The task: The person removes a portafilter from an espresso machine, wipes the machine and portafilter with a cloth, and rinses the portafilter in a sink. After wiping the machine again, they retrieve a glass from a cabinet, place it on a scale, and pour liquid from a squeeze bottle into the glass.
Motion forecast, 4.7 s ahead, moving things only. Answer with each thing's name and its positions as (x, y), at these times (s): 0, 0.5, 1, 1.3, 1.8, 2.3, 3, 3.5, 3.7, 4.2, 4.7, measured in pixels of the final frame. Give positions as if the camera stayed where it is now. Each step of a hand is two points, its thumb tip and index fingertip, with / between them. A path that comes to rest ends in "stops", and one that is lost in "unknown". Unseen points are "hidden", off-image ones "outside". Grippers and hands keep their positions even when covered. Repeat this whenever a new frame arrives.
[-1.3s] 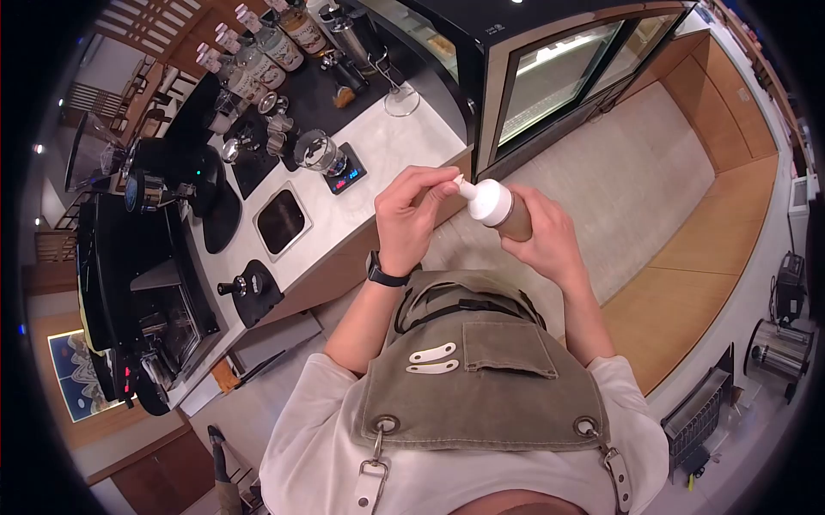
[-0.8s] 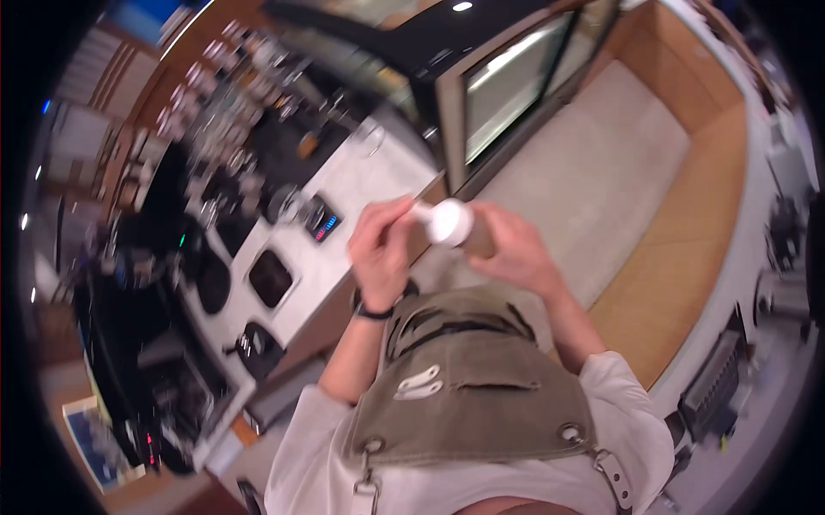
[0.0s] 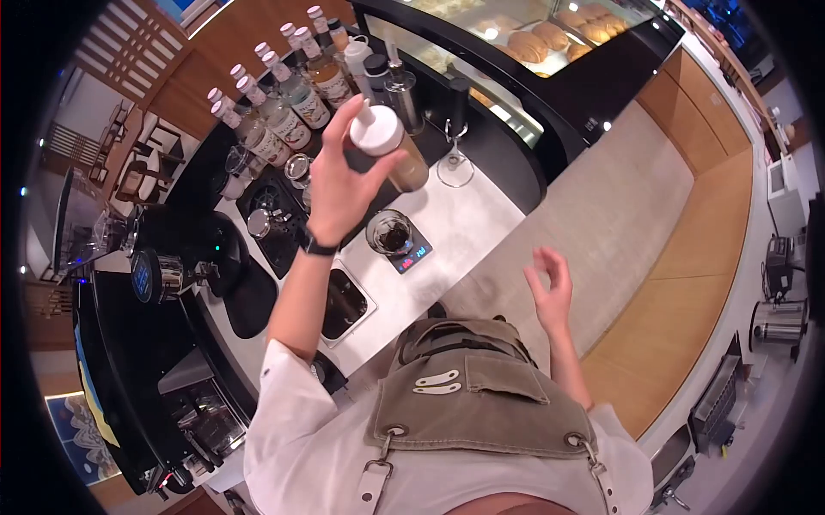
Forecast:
squeeze bottle with white cap: (391, 148) (426, 122) stops
clear glass with dark liquid: (391, 234) (391, 234) (391, 234) (391, 234) (438, 284) (473, 325) (523, 294) (370, 408) (315, 473) (268, 483) (228, 476)
small black digital scale: (407, 248) (407, 248) (407, 248) (407, 248) (407, 248) (407, 248) (399, 250) (367, 478) outside outside (221, 487)
left hand: (405, 157)/(358, 100) (429, 122)/(419, 81) (310, 317)/(317, 315) (424, 397)/(429, 405) (455, 423)/(453, 422) (435, 416)/(423, 413) (425, 251)/(369, 251) (382, 481)/(347, 479) outside outside (225, 489)/(214, 490)
right hand: (526, 271)/(540, 251) (517, 343)/(520, 339) (500, 292)/(501, 287) (406, 260)/(399, 210) (439, 309)/(437, 256) (476, 357)/(468, 304) (514, 324)/(522, 275) (378, 442)/(346, 412) (325, 501)/(293, 481) (271, 503)/(249, 488) (228, 493)/(214, 479)

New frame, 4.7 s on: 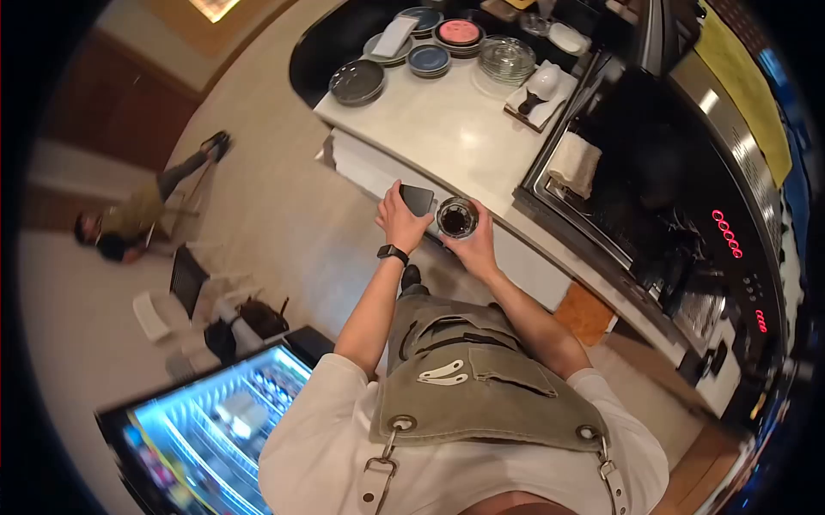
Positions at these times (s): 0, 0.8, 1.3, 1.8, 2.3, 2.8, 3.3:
clear glass with dark liquid: (456, 219) (437, 204) (437, 204) (437, 204) hidden hidden hidden
small black digital scale: (414, 201) (400, 189) (400, 189) (400, 189) hidden hidden hidden
left hand: (429, 219)/(396, 183) (375, 241)/(374, 237) (437, 305)/(434, 303) (601, 351)/(588, 351) (677, 429)/(655, 448) (719, 443)/(715, 443) (739, 353)/(749, 333)
right hand: (445, 240)/(474, 203) (481, 312)/(485, 310) (517, 385)/(493, 380) (632, 396)/(635, 385) (658, 440)/(663, 434) (617, 454)/(615, 450) (644, 458)/(641, 456)

